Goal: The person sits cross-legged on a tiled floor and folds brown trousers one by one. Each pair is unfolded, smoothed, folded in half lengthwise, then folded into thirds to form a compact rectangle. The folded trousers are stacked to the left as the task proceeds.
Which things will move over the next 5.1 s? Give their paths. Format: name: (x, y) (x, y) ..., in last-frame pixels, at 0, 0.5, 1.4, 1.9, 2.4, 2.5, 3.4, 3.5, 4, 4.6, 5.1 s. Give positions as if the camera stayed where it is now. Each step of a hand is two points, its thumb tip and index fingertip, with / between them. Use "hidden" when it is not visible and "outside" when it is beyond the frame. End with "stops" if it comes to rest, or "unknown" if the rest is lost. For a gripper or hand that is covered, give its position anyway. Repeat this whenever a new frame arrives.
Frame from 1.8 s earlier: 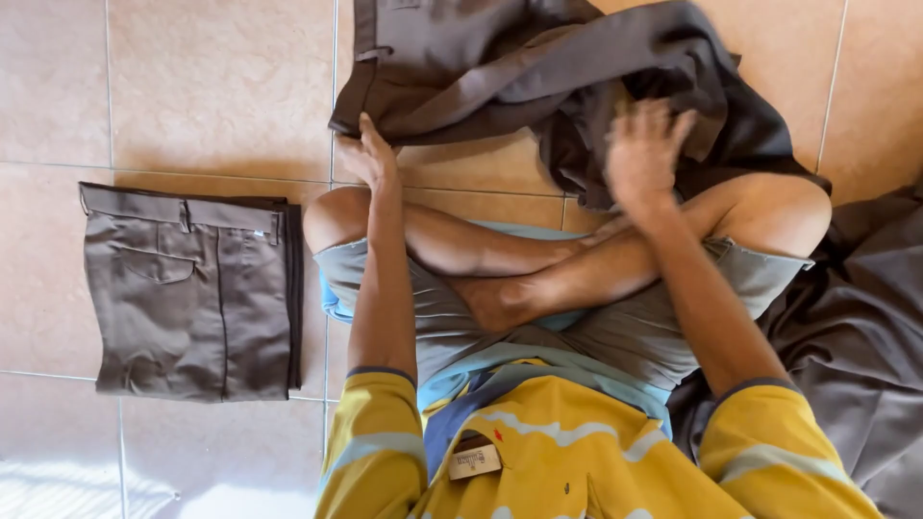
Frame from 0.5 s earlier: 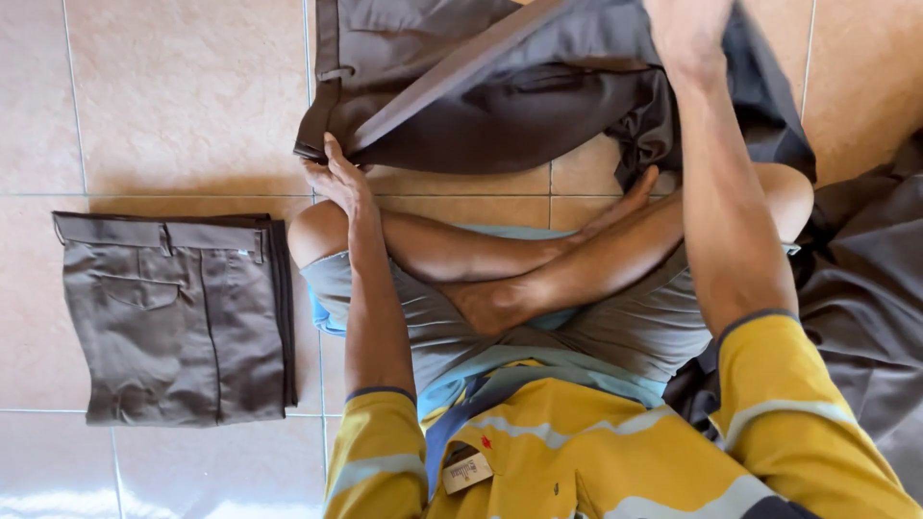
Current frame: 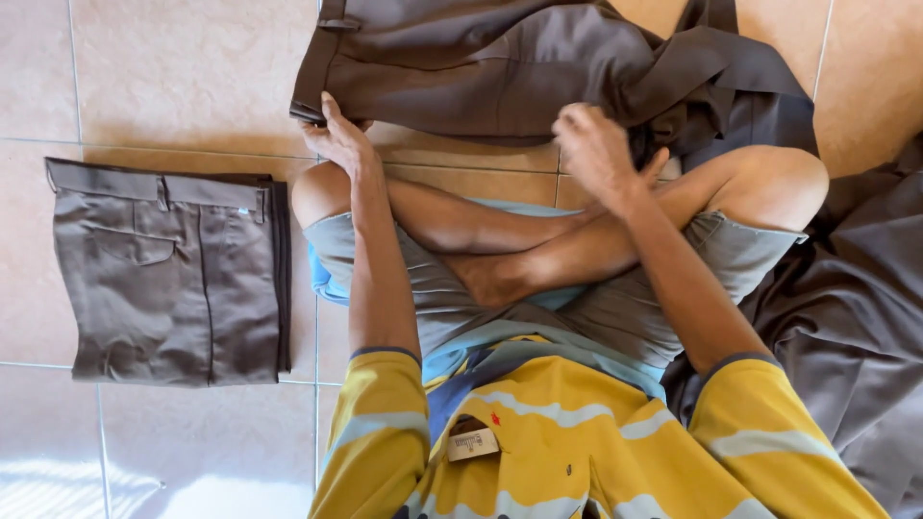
brown trousers: (541, 69) (525, 64) (552, 34) (554, 47) (555, 28) (522, 19) (444, 83) (453, 84) (458, 88) (453, 80) (460, 77)
left hand: (322, 92)/(318, 102) (326, 96)/(318, 101) (318, 97)/(313, 101) (383, 84)/(317, 82) (473, 27)/outside outside (280, 112)/(281, 89) (282, 115)/(283, 92) (285, 123)/(291, 97) (290, 128)/(295, 99) (293, 129)/(298, 100)
right hand: (564, 153)/(564, 131) (524, 128)/(516, 112) (680, 58)/(672, 45) (659, 52)/(649, 51) (603, 72)/(629, 22) (601, 71)/(623, 28) (618, 123)/(611, 111) (610, 148)/(604, 134) (603, 115)/(618, 111) (657, 113)/(653, 112) (632, 107)/(662, 88)

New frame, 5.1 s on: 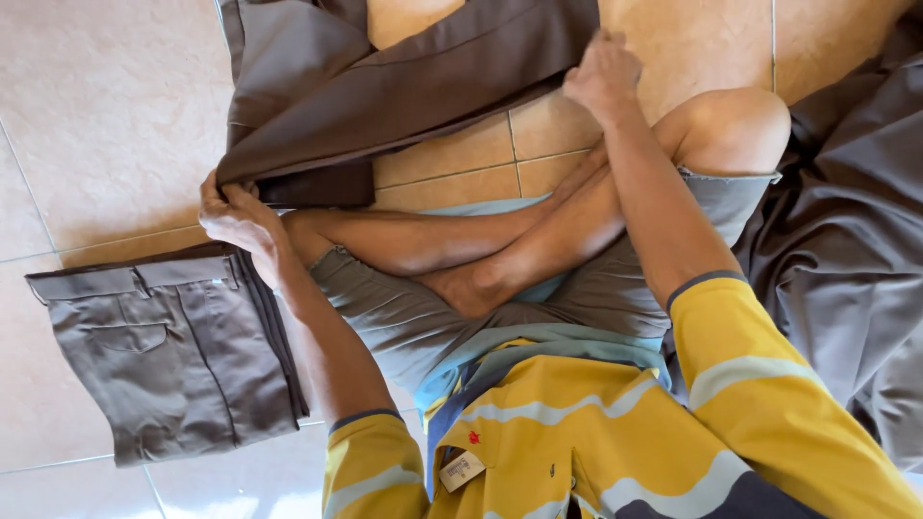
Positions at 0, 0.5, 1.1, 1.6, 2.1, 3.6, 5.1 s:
brown trousers: (382, 94) (383, 95) (379, 102) (352, 103) (241, 63) (386, 78) (358, 87)
left hand: (230, 194)/(226, 164) (228, 195)/(225, 167) (224, 194)/(222, 167) (230, 178)/(221, 149) outside/(129, 19) (333, 107)/(298, 85) (402, 139)/(381, 112)
right hand: (572, 73)/(600, 45) (616, 53)/(618, 33) (542, 101)/(539, 100) outside outside (578, 42)/(598, 57) (531, 28)/(544, 29)

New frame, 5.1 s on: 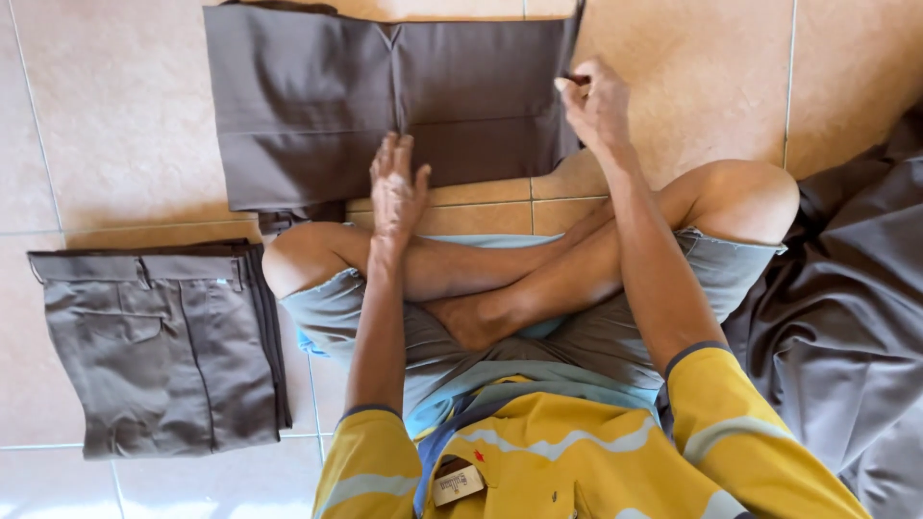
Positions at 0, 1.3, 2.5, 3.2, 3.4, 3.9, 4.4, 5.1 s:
brown trousers: (389, 112) (439, 104) (442, 98) (431, 102) (443, 103) (428, 101) (437, 102) (472, 108)
left hand: (425, 166)/(408, 138) (427, 172)/(422, 153) (544, 147)/(523, 142) (432, 158)/(428, 156) (427, 145)/(426, 140) (402, 134)/(383, 124) (455, 137)/(449, 143) (500, 165)/(504, 156)
right hand: (562, 78)/(574, 81) (620, 91)/(623, 92) (646, 94)/(676, 92) (621, 88)/(623, 92) (660, 78)/(669, 83) (640, 80)/(657, 93) (637, 92)/(660, 99) outside/(674, 6)

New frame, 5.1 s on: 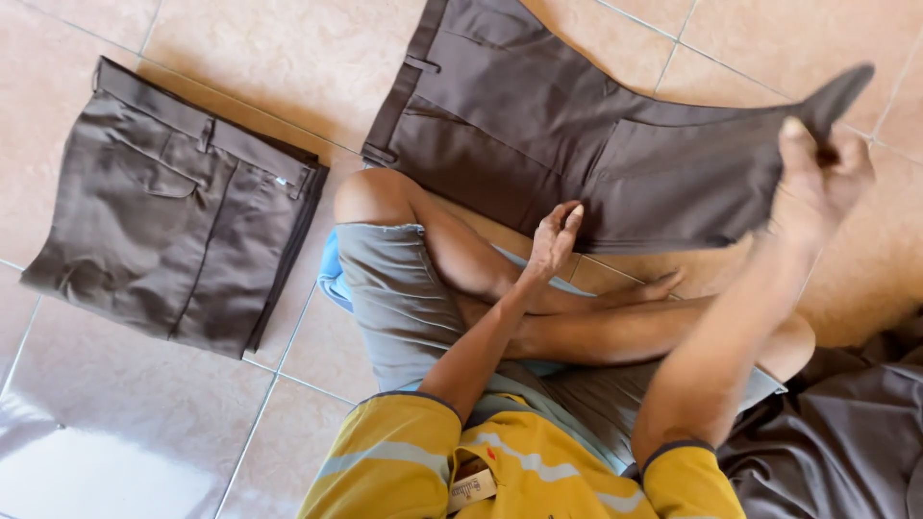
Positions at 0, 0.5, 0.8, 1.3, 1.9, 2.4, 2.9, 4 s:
brown trousers: (591, 151) (507, 108) (508, 108) (543, 115) (536, 118) (533, 121) (534, 18) (565, 111)
left hand: (579, 210)/(580, 205) (516, 197)/(540, 202) (524, 196)/(548, 199) (463, 116)/(438, 114) (442, 115)/(436, 119) (473, 106)/(452, 98) outside (517, 203)/(518, 193)
right hand: (794, 126)/(810, 158) (595, 148)/(612, 155) (582, 179)/(590, 183) (631, 183)/(624, 194) (568, 167)/(602, 142) (566, 184)/(598, 153) (578, 177)/(607, 164) (622, 184)/(627, 192)

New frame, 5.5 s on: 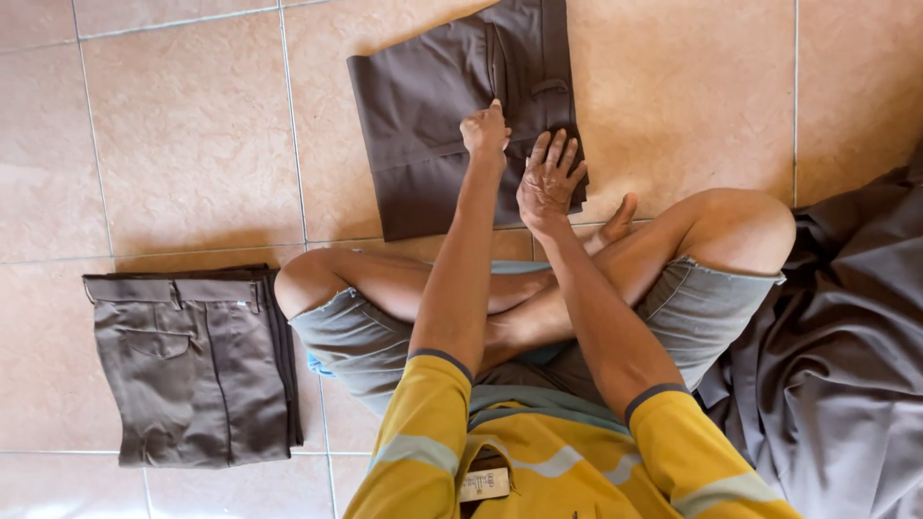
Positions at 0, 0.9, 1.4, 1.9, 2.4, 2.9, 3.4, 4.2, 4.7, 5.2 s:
brown trousers: (464, 123) (469, 120) (470, 120) (468, 118) (470, 123) (476, 120) (486, 132) (467, 122) (449, 133) (441, 140)
left hand: (496, 102)/(503, 116) (471, 129)/(445, 106) (471, 128)/(445, 105) (471, 127)/(445, 104) (475, 127)/(449, 104) (389, 176)/(365, 169) (442, 221)/(423, 237) (376, 141)/(341, 113) (370, 191)/(347, 178) (400, 171)/(367, 148)
right hand: (531, 160)/(548, 132) (516, 107)/(504, 91) (513, 77)/(519, 39) (508, 62)/(506, 48) (550, 103)/(555, 103) (582, 154)/(591, 152) (589, 130)/(625, 92) (495, 193)/(509, 139) (558, 149)/(584, 130) (481, 172)/(495, 123)

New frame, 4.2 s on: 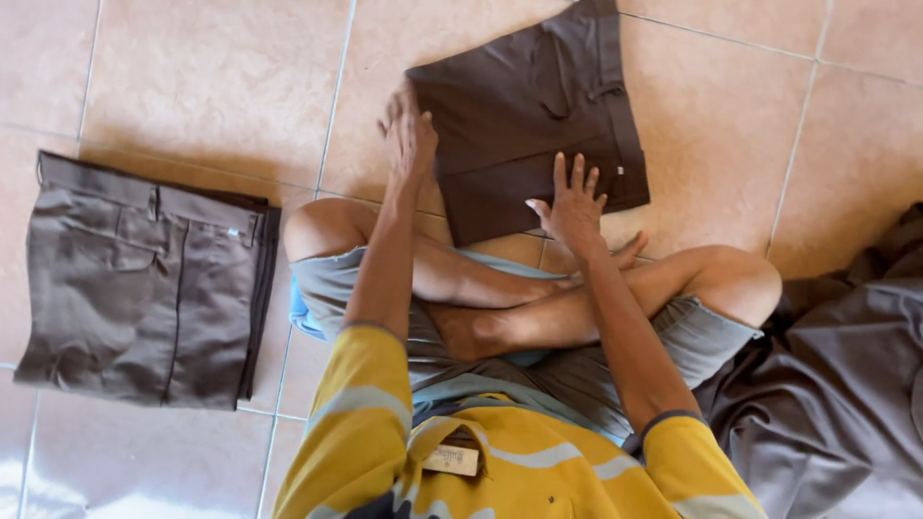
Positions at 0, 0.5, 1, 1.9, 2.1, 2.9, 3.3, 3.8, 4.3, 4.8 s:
brown trousers: (526, 127) (503, 132) (499, 135) stops
left hand: (427, 116)/(405, 78) (404, 163)/(386, 143) (449, 152)/(424, 120) (449, 162)/(422, 128) (445, 170)/(422, 130) (444, 160)/(420, 129) (453, 164)/(418, 130) (420, 144)/(377, 130) (423, 147)/(383, 139) (413, 147)/(393, 132)
right hand: (533, 200)/(561, 155) (597, 178)/(625, 168) (525, 177)/(556, 136) (544, 181)/(573, 148) (548, 180)/(568, 151) (582, 163)/(597, 166) (541, 176)/(567, 143) (570, 167)/(597, 162) (574, 157)/(589, 170) (573, 141)/(588, 140)

